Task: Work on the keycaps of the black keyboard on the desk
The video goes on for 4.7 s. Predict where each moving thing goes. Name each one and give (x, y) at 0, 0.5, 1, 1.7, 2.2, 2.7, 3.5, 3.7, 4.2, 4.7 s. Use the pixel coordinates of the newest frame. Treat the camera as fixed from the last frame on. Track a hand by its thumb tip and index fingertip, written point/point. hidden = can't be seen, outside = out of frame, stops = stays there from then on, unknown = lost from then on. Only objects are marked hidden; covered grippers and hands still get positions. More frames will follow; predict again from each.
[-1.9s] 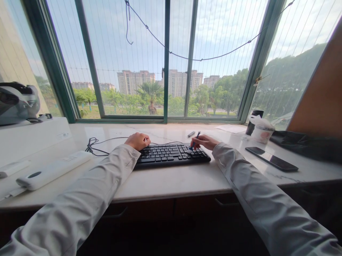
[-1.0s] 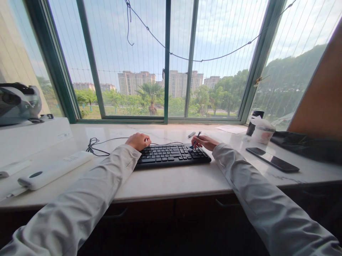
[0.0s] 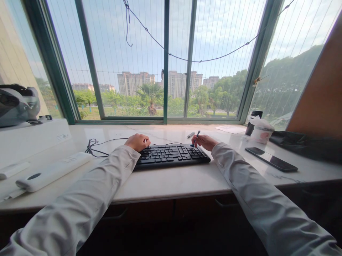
small dark blue cleaning brush: (196, 139) (202, 134) (198, 136) (198, 138) (197, 140) (195, 138) (198, 138) (199, 138) (203, 135) (195, 140)
right hand: (193, 138)/(192, 145) (199, 130)/(200, 139) (195, 136)/(194, 140) (193, 138)/(197, 145) (192, 140)/(198, 146) (191, 138)/(192, 140) (194, 138)/(196, 143) (196, 138)/(198, 143) (200, 134)/(201, 139) (191, 140)/(192, 144)

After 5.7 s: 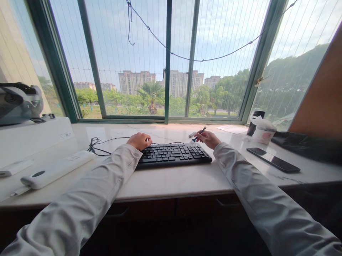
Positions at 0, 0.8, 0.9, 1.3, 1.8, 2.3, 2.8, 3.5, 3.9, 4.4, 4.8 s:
small dark blue cleaning brush: (199, 134) (187, 136) (189, 136) (189, 133) (186, 138) (188, 140) (188, 139) (187, 139) (192, 137) stops
right hand: (196, 133)/(195, 137) (184, 137)/(184, 141) (188, 136)/(188, 140) (186, 133)/(187, 136) (185, 138)/(186, 138) (185, 141)/(186, 142) (185, 140)/(188, 140) (185, 140)/(186, 140) (189, 137)/(190, 137) (185, 139)/(186, 139) (187, 140)/(188, 140)

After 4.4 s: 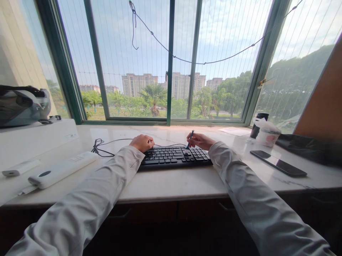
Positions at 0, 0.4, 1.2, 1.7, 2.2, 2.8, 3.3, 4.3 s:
small dark blue cleaning brush: (190, 140) (192, 141) (187, 142) (192, 141) (187, 144) (191, 144) (185, 146) (191, 145)
right hand: (187, 141)/(188, 142) (189, 142)/(190, 142) (185, 143)/(185, 144) (188, 141)/(191, 143) (185, 145)/(185, 147) (188, 145)/(190, 147) (183, 148)/(183, 150) (187, 147)/(189, 148)

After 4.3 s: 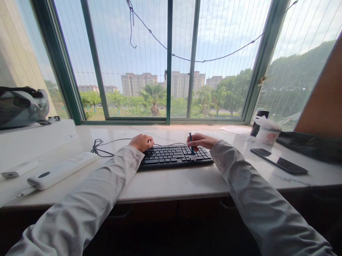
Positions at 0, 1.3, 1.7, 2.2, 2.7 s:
small dark blue cleaning brush: (191, 144) (184, 146) (184, 148) (187, 144) (187, 144)
right hand: (188, 146)/(189, 147) (181, 146)/(183, 149) (181, 149)/(183, 152) (184, 144)/(187, 146) (184, 145)/(187, 147)

